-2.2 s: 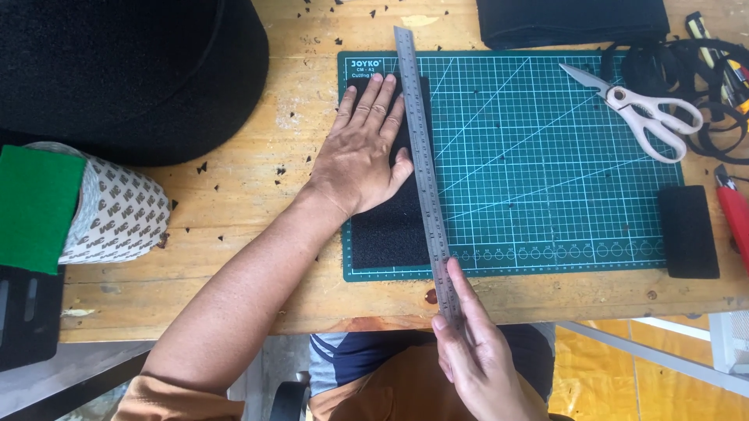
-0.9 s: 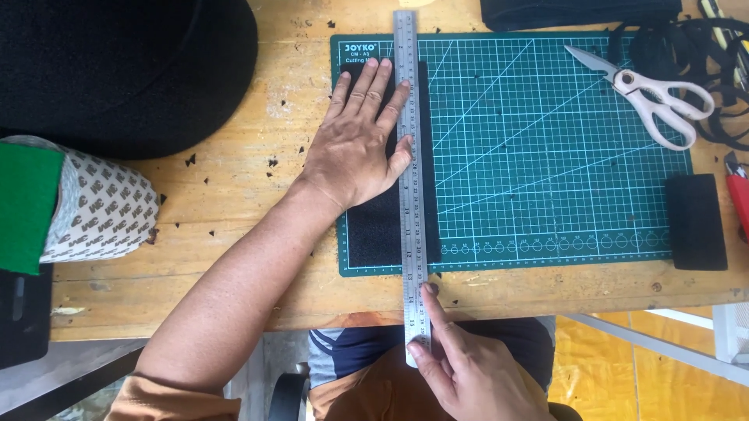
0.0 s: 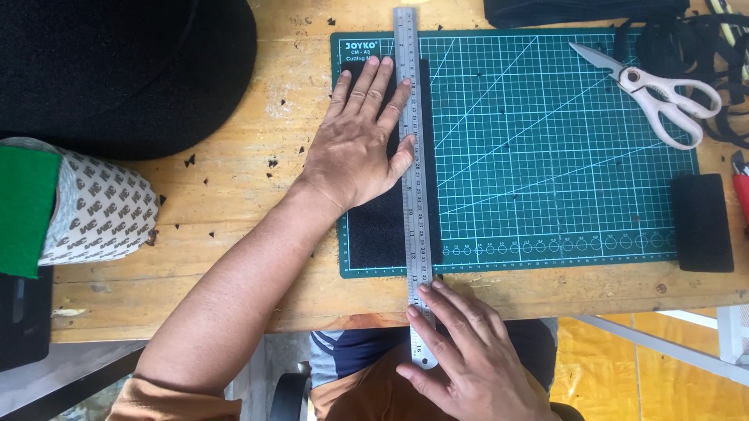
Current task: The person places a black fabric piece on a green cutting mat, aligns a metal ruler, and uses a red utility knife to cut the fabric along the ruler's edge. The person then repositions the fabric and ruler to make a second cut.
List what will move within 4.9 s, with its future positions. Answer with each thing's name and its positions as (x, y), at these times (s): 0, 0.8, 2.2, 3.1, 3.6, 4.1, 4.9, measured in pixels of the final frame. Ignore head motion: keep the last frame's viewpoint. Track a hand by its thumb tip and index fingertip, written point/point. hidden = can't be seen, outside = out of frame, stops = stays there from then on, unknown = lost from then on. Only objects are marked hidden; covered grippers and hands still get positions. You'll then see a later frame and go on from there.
right hand: (399, 368)/(406, 310) (404, 357)/(407, 310) (414, 335)/(410, 300) (429, 310)/(410, 290) (426, 311)/(411, 260) (426, 307)/(408, 260) (439, 292)/(410, 260)

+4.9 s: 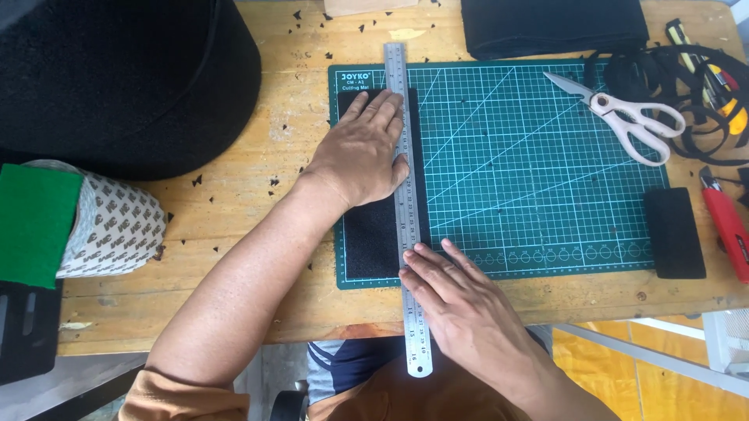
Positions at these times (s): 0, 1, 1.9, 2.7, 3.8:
left hand: (412, 158)/(404, 114) (411, 180)/(403, 112) (411, 179)/(405, 110) (407, 199)/(409, 134) (405, 219)/(407, 133)
right hand: (429, 301)/(401, 271) (420, 275)/(406, 237) (410, 254)/(401, 230) stops

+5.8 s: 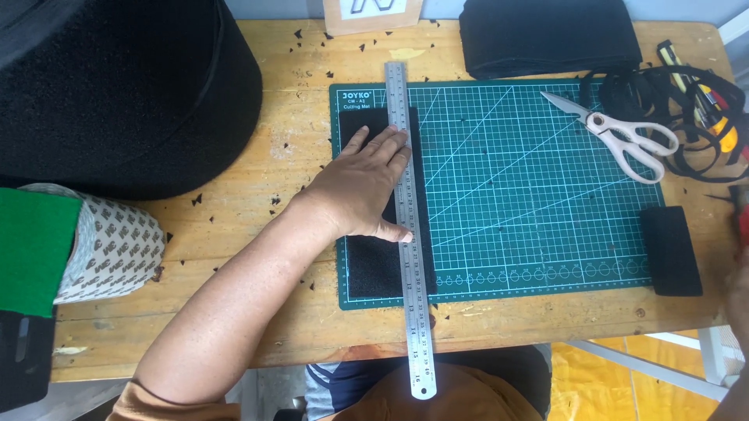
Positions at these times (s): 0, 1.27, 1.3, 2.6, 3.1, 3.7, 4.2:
red utility knife: (743, 222) (435, 365) (425, 374) (490, 250) (435, 172) (411, 148) (409, 145)
right hand: outside/(736, 259) (435, 357)/(454, 343) (428, 358)/(452, 347) (482, 286)/(483, 259) (433, 206)/(447, 161) (417, 178)/(432, 133) (415, 176)/(432, 132)

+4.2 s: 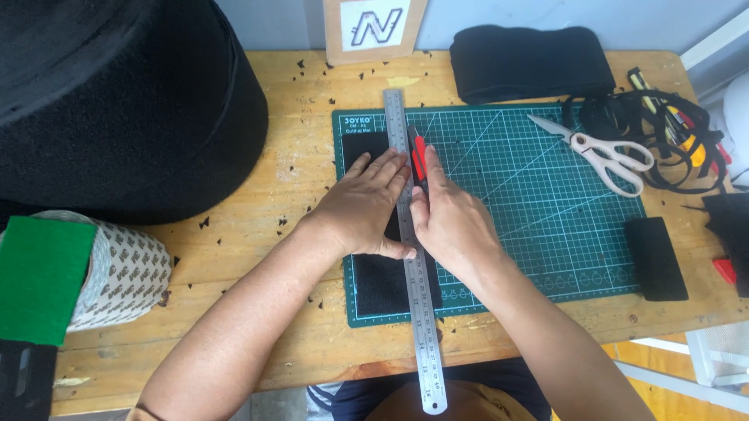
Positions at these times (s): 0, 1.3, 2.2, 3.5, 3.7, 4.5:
red utility knife: (420, 165) (417, 165) (417, 165) (417, 170) (418, 176) (420, 195)
right hand: (420, 194)/(433, 152) (416, 193)/(428, 151) (411, 197)/(423, 154) (411, 210)/(421, 163) (413, 216)/(423, 169) (417, 232)/(427, 183)

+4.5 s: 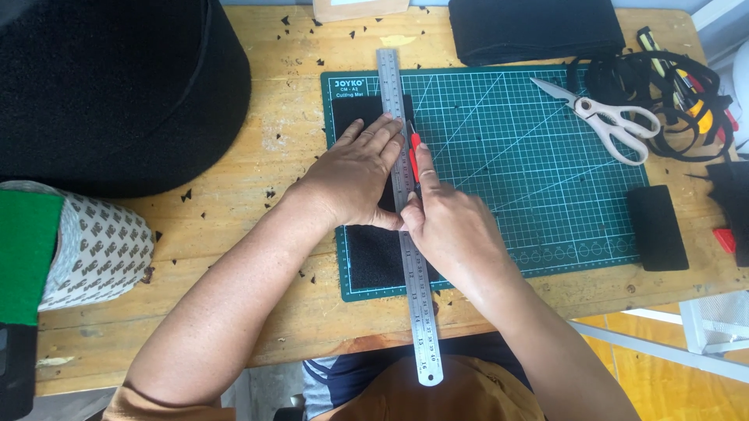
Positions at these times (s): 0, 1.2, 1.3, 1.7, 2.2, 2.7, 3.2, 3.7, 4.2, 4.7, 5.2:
red utility knife: (417, 164) (422, 203) (421, 206) (424, 220) (426, 241) (428, 254) (428, 261) (432, 277) (433, 296) (438, 318) (443, 342)
right hand: (413, 203)/(424, 150) (421, 244)/(430, 191) (421, 248)/(430, 194) (422, 263)/(432, 203) (422, 288)/(435, 226) (425, 305)/(438, 240) (423, 313)/(437, 247) (426, 332)/(441, 266) (428, 354)/(445, 287) (434, 378)/(450, 308) (444, 397)/(451, 336)

